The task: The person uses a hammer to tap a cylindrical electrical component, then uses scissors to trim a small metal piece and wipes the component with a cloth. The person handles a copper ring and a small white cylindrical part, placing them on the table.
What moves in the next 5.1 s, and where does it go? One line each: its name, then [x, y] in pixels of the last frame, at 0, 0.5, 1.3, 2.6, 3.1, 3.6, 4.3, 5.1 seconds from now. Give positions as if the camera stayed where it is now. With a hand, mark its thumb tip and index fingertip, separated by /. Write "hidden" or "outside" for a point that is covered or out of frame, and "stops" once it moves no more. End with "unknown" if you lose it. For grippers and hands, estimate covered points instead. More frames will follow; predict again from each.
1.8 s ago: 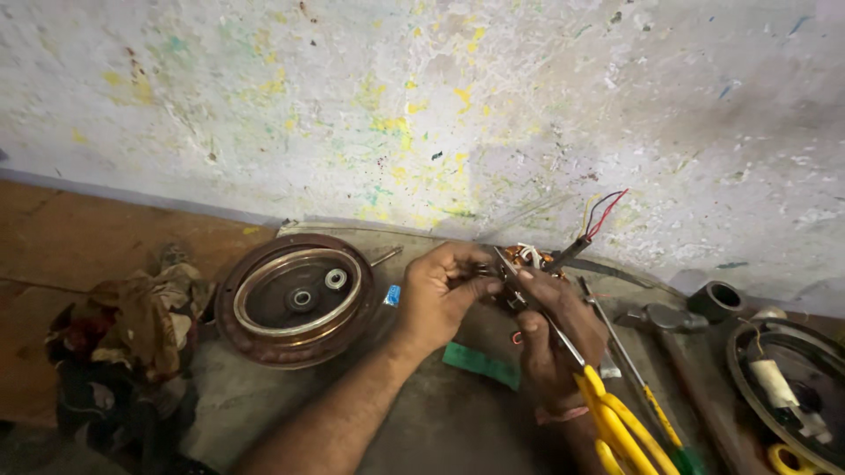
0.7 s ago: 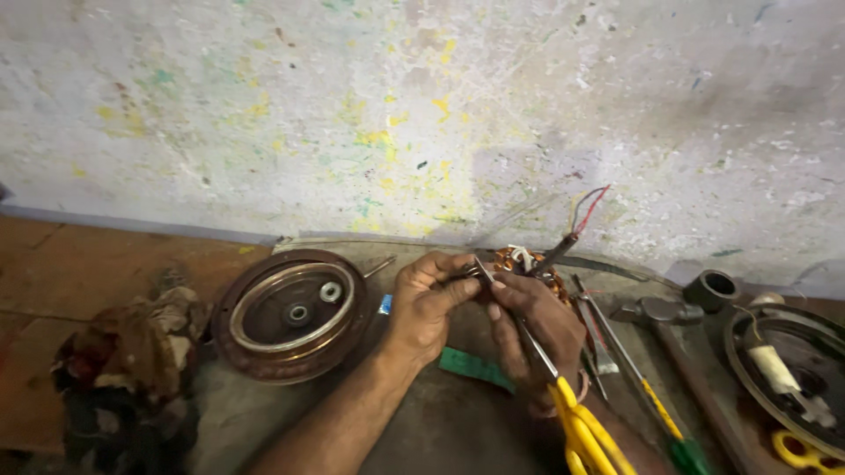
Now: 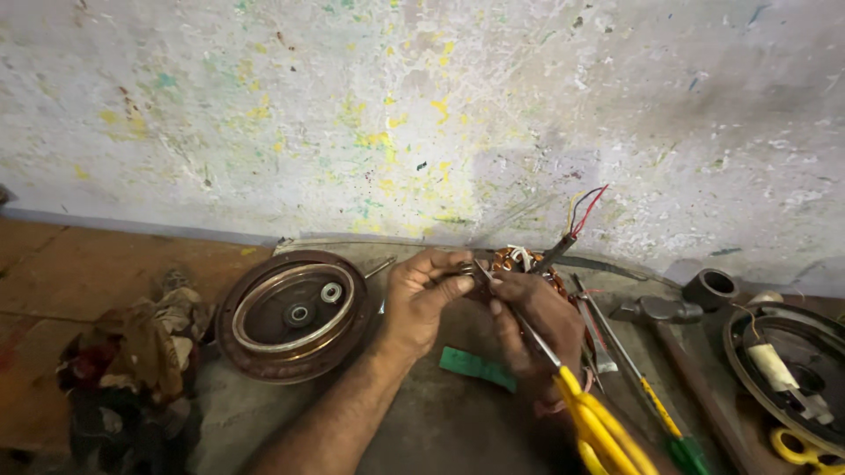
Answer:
yellow-handled scissors: [565, 375] [558, 388] [573, 371] [604, 316] [598, 313] [590, 324] [595, 306] [599, 313]
small metal spring: [466, 269] [469, 272] [461, 263] [475, 292] [472, 296] [472, 305] [472, 295] [479, 303]
left hand: [468, 280]/[465, 259] [469, 281]/[470, 261] [462, 274]/[467, 253] [476, 295]/[479, 289] [472, 282]/[475, 299] [475, 283]/[470, 315] [485, 306]/[488, 290] [477, 285]/[476, 316]
right hand: [498, 302]/[497, 284] [490, 312]/[490, 293] [513, 296]/[513, 275] [515, 293]/[495, 289] [505, 300]/[489, 294] [492, 316]/[490, 306] [509, 290]/[500, 292] [501, 315]/[499, 303]

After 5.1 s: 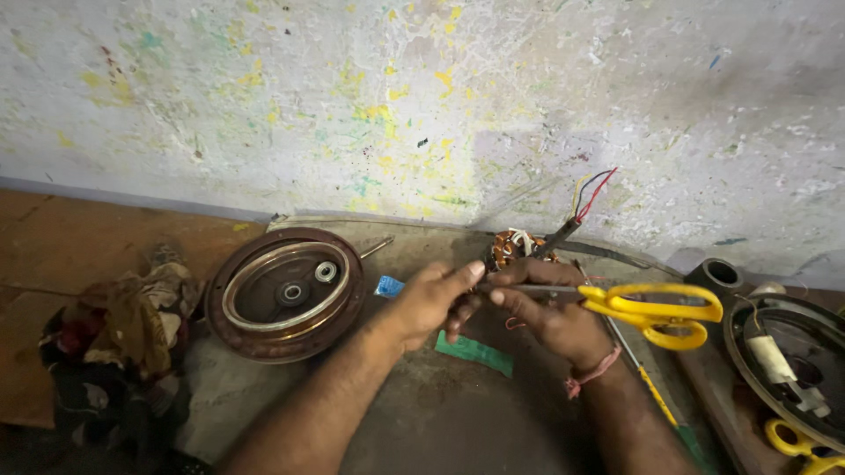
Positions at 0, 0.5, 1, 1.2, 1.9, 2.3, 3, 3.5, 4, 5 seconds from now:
yellow-handled scissors: [602, 300] [599, 287] [596, 291] [604, 285] [594, 300] [599, 282] [589, 295] [606, 287] [596, 291] [648, 282]
left hand: [477, 267]/[474, 299] [482, 288]/[481, 269] [477, 270]/[478, 294] [484, 288]/[482, 276] [478, 268]/[470, 301] [484, 290]/[484, 274] [470, 261]/[469, 300] [490, 292]/[491, 266] [473, 265]/[469, 293] [466, 254]/[459, 290]
right hand: [500, 299]/[499, 287] [509, 274]/[503, 276] [500, 292]/[497, 282] [510, 275]/[507, 279] [496, 298]/[494, 287] [513, 270]/[510, 279] [495, 289]/[492, 285] [512, 275]/[499, 275] [498, 294]/[496, 282] [585, 254]/[551, 273]

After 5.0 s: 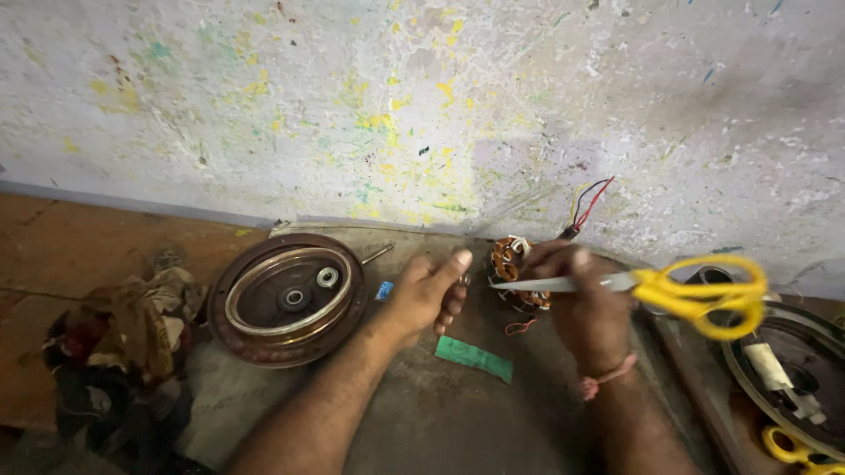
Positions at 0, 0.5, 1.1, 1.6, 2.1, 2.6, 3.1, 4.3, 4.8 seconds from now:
yellow-handled scissors: [643, 284] [674, 222] [615, 267] [606, 294] stops
small metal spring: [465, 280] [437, 255] [443, 255] [461, 275] [471, 279] [482, 283] [485, 290] [462, 271] [458, 253]
dirty cloth rag: [121, 359] [121, 359] [121, 359] [121, 359] [121, 359] [121, 359] [121, 359] [89, 378] [717, 430]
left hand: [464, 256]/[458, 292] [441, 258]/[449, 244] [450, 260]/[455, 249] [464, 262]/[466, 248] [461, 261]/[460, 248] [489, 298]/[488, 291] [480, 299]/[486, 305] [466, 284]/[467, 260] [460, 264]/[460, 241]
right hand: [581, 256]/[548, 275] [658, 252]/[717, 221] [602, 291]/[626, 286] [476, 295]/[496, 262] [500, 274]/[505, 253] [488, 298]/[493, 289] [493, 301]/[491, 303] [112, 366]/[97, 332] [833, 415]/[823, 388]

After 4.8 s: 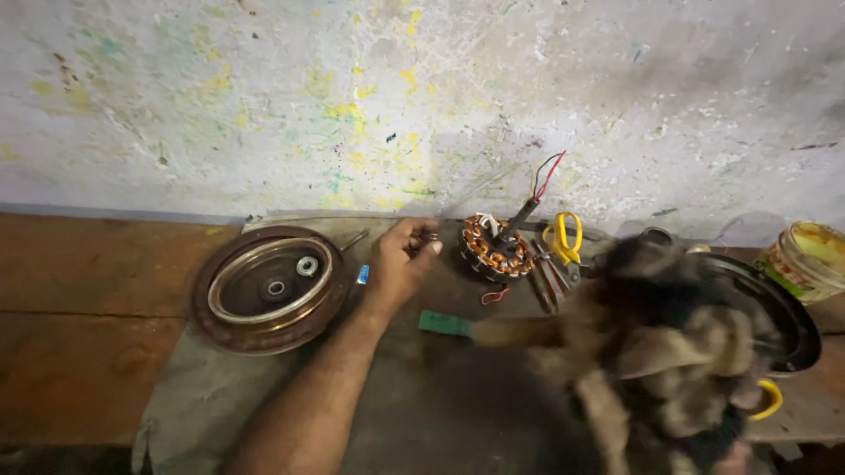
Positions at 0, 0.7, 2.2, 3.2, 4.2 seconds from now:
small metal spring: [432, 237] [436, 248] [506, 303] [490, 280] [501, 293]
dirty cloth rag: [660, 356] [592, 363] [534, 370] [527, 368] [528, 362]
left hand: [435, 247]/[433, 227] [442, 257]/[443, 236] [509, 319]/[505, 297] [488, 288]/[486, 270] [494, 303]/[506, 281]
right hand: [743, 330]/[735, 311] [586, 332]/[592, 317] [522, 293]/[514, 296] [518, 293]/[517, 295] [526, 283]/[521, 286]

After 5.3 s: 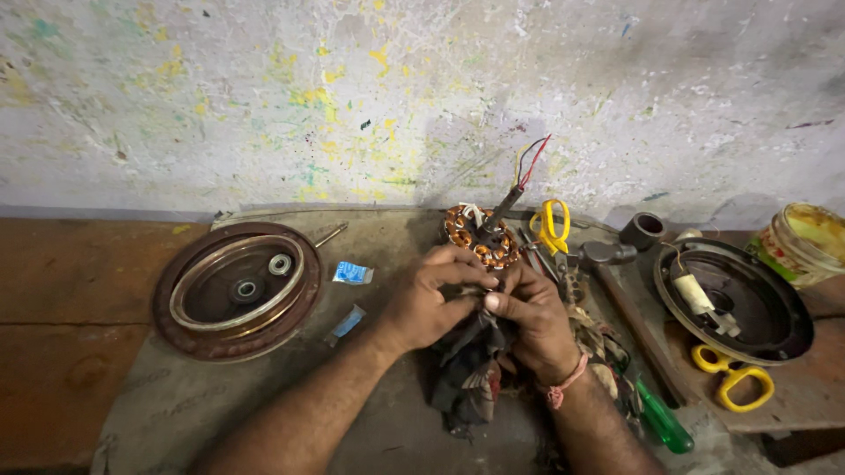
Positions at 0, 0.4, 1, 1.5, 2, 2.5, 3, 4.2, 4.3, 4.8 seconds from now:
small metal spring: [486, 290] [486, 294] hidden hidden [482, 290] [483, 296] hidden hidden hidden [362, 255]
left hand: [481, 301]/[491, 283] [483, 302]/[487, 282] [473, 297]/[483, 284] [471, 301]/[481, 283] [473, 300]/[482, 281] [484, 305]/[487, 284] [476, 301]/[482, 285] [379, 247]/[368, 244] [370, 252]/[363, 249] [492, 289]/[462, 228]
right hand: [491, 301]/[506, 297] [499, 292]/[514, 293] [484, 299]/[504, 303] [482, 296]/[503, 300] [486, 296]/[502, 297] [494, 295]/[506, 299] [487, 296]/[509, 306] [479, 294]/[483, 294] [475, 294]/[481, 294] [523, 271]/[522, 256]

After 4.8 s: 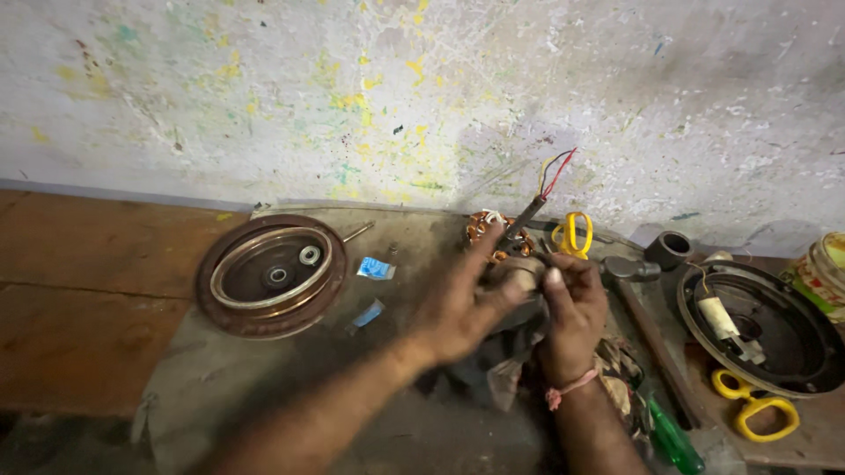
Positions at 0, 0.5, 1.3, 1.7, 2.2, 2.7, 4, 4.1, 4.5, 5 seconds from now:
dirty cloth rag: [518, 346] [599, 364] [542, 375] [558, 360] [561, 355] stops
copper ring: [273, 268] [273, 268] [273, 268] [273, 268] [278, 257] [409, 197] [410, 247] stops
left hand: [517, 286]/[492, 228] [620, 425]/[591, 270] [568, 320]/[532, 224] [459, 268]/[433, 226] [325, 266]/[309, 256] [410, 215]/[406, 200] [414, 294]/[408, 275] [419, 296]/[409, 277] [353, 239]/[340, 231] [322, 256]/[309, 240]
right hand: [548, 273]/[548, 259] [574, 304]/[547, 283] [509, 310]/[494, 293] [492, 298]/[512, 303] [471, 306]/[496, 310] [470, 304]/[498, 309] [475, 305]/[494, 309] [478, 309]/[487, 304] [483, 298]/[499, 303] [475, 300]/[505, 310]

